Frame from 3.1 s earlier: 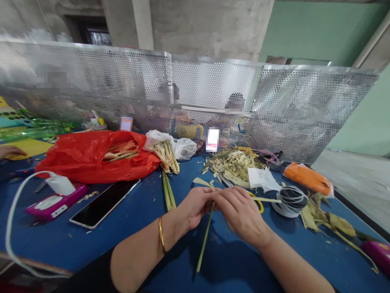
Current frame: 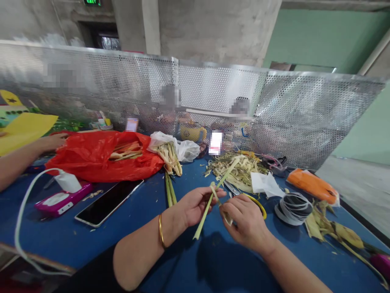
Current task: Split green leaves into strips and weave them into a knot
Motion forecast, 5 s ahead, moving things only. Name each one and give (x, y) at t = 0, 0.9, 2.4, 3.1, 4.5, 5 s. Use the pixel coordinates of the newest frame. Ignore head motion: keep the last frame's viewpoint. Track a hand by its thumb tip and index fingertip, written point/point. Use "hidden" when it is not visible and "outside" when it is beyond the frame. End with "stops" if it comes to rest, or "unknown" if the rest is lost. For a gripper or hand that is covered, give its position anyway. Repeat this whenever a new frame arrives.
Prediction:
split green leaf strips: (214, 191) (221, 193) (222, 197) (222, 196) (223, 201) (220, 196)
right hand: (226, 214)/(222, 218) (231, 190)/(232, 200) (228, 193)/(227, 197) (232, 191)/(231, 197) (229, 201)/(231, 206) (227, 206)/(221, 201)

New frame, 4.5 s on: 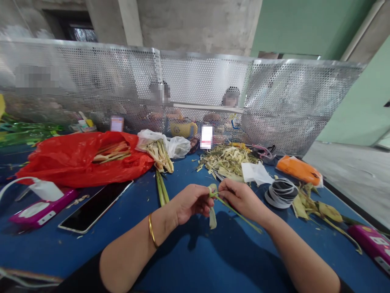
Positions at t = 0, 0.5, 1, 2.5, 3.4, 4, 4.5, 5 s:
left hand: (214, 190)/(214, 198) (210, 186)/(212, 188) (220, 193)/(217, 201) (225, 197)/(223, 197) (216, 189)/(215, 190) (216, 192)/(217, 192) stops
right hand: (220, 193)/(222, 197) (218, 197)/(212, 193) (219, 191)/(217, 193) (220, 188)/(228, 196) (228, 184)/(227, 186) (233, 175)/(221, 178) (224, 186)/(224, 191) (224, 189)/(225, 197)

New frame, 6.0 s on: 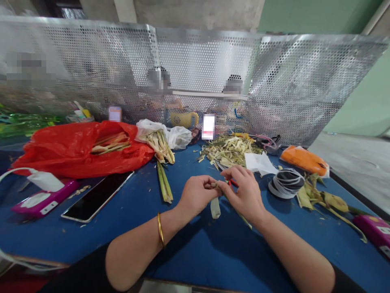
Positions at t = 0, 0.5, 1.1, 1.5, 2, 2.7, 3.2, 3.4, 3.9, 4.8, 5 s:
split green leaf strips: (216, 189) (222, 198) (231, 207) (229, 199) (223, 185) (214, 179) (214, 181) (214, 181) (215, 178) (219, 183) (222, 188)
left hand: (222, 190)/(220, 189) (226, 199)/(221, 200) (234, 215)/(237, 216) (233, 205)/(235, 206) (229, 190)/(228, 192) (221, 180)/(220, 181) (222, 180)/(219, 182) (222, 181)/(220, 182) (218, 176)/(216, 179) (225, 183)/(220, 189) (227, 184)/(224, 193)
right hand: (220, 181)/(222, 181) (221, 183)/(224, 188) (244, 161)/(246, 166) (242, 161)/(242, 163) (223, 174)/(228, 185) (215, 199)/(205, 196) (215, 207)/(214, 213) (214, 213)/(211, 217) (224, 182)/(225, 186) (225, 177)/(225, 185) (226, 177)/(227, 182)

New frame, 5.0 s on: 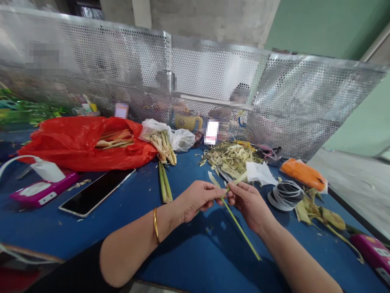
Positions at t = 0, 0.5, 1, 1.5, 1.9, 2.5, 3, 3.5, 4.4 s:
split green leaf strips: (224, 194) (224, 198) (226, 206) (228, 204) (226, 197) (217, 187) (217, 190) (218, 187) (222, 191)
left hand: (230, 190)/(226, 200) (229, 198)/(222, 207) (236, 214)/(227, 220) (235, 203)/(230, 210) (232, 195)/(229, 203) (221, 182)/(223, 188) (223, 188)/(222, 187) (222, 187)/(219, 189) (226, 191)/(226, 195)
right hand: (229, 183)/(229, 189) (233, 181)/(235, 198) (223, 191)/(228, 199) (234, 181)/(234, 187) (226, 185)/(229, 197) (221, 203)/(213, 198) (221, 202)/(216, 200) (225, 193)/(231, 206) (226, 185)/(227, 197)

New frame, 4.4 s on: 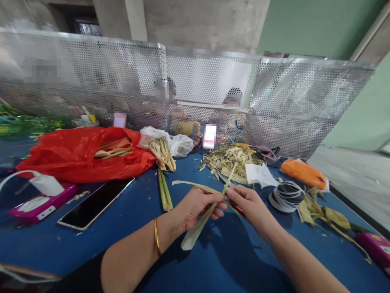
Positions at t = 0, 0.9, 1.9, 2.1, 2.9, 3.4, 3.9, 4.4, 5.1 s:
split green leaf strips: (222, 195) (216, 192) (221, 185) (225, 186) (221, 195) (221, 199) (214, 191) (221, 196) (216, 194)
left hand: (225, 196)/(226, 200) (224, 193)/(223, 190) (219, 188)/(225, 185) (214, 181)/(223, 181) (224, 192)/(223, 195) (224, 194)/(226, 201) (218, 185)/(220, 189) (225, 193)/(226, 195) (219, 186)/(225, 196)
right hand: (225, 190)/(227, 201) (211, 204)/(218, 216) (220, 192)/(223, 203) (227, 193)/(230, 201) (229, 191)/(227, 192) (230, 191)/(222, 189) (224, 194)/(220, 194) (219, 197)/(216, 212) (227, 188)/(223, 188)

